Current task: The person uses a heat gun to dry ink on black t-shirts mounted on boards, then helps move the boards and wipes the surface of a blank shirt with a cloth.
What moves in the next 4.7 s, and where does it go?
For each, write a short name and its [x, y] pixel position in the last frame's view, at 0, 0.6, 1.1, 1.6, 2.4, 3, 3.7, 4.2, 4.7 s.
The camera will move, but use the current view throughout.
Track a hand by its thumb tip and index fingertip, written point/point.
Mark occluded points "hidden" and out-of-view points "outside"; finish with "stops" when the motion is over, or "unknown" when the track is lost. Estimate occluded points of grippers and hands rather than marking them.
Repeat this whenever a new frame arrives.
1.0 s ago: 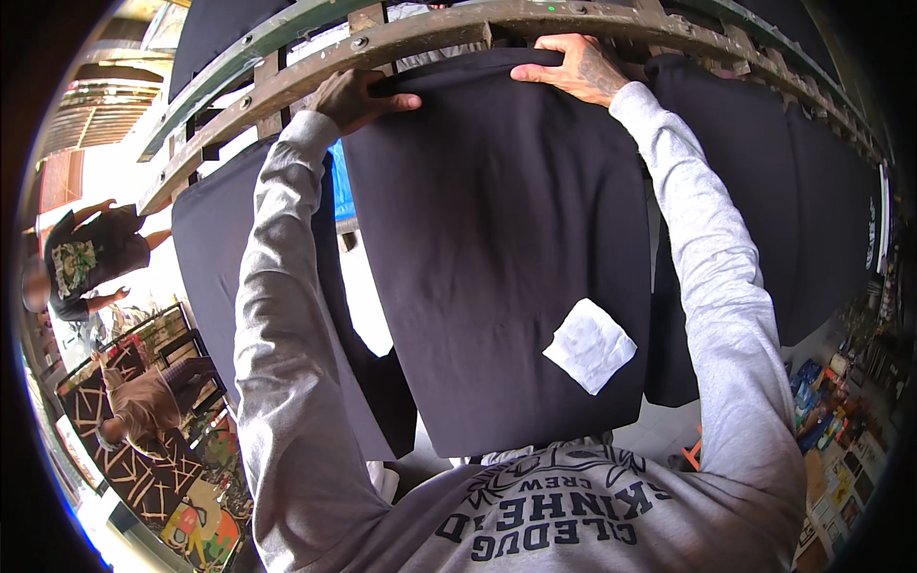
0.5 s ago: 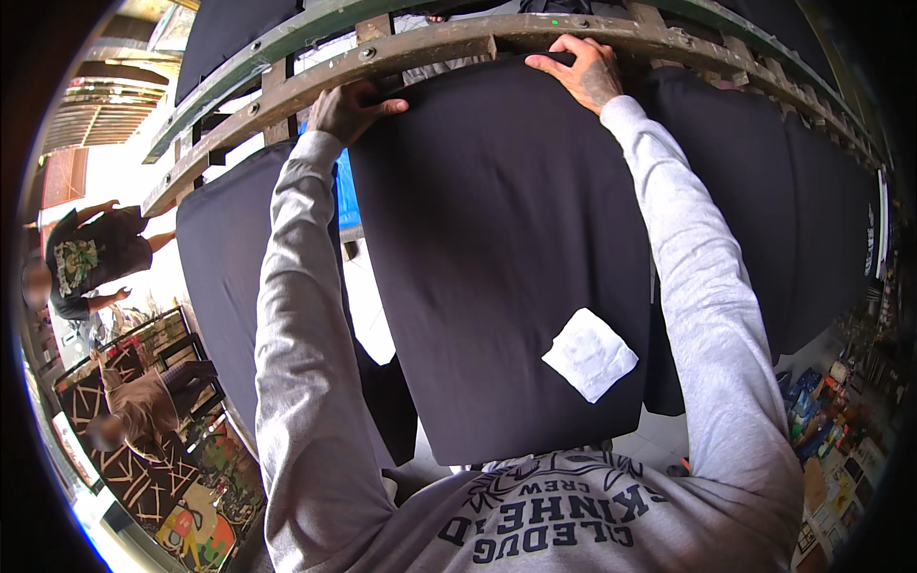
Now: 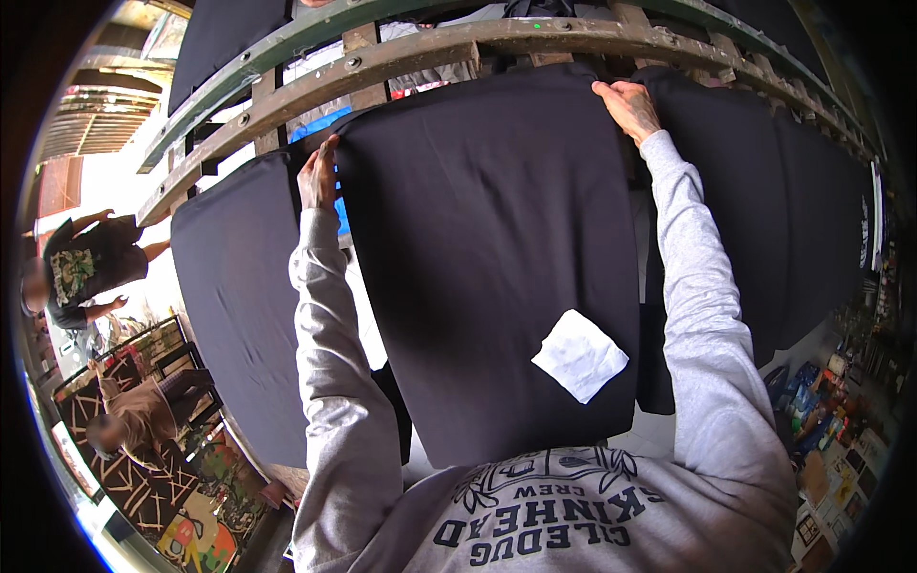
left hand: [327, 132]/[341, 144] [329, 195]/[357, 187] [364, 272]/[379, 262] [344, 271]/[352, 263] [327, 251]/[349, 245] [348, 116]/[333, 128] [310, 101]/[300, 117] [354, 242]/[334, 228] [502, 430]/[510, 417]
right hand: [593, 84]/[602, 98] [624, 117]/[619, 124] [630, 202]/[611, 197] [651, 213]/[638, 221] [648, 186]/[641, 190] [575, 60]/[589, 73] [576, 43]/[589, 62] [640, 135]/[643, 130] [563, 419]/[541, 412]

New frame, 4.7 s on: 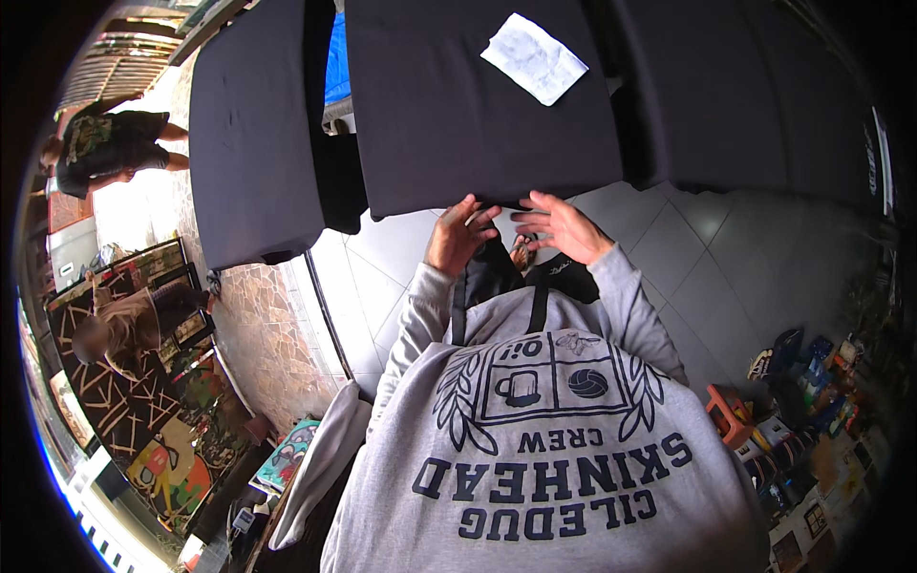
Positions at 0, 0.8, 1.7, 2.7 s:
black t-shirt: [473, 36] [468, 26] [461, 10] [463, 57]
left hand: [466, 198]/[479, 197] [452, 151]/[473, 159] [466, 184]/[457, 188] [487, 217]/[491, 215]
right hand: [540, 193]/[520, 210] [546, 136]/[536, 159] [528, 177]/[535, 170] [506, 100]/[500, 55]

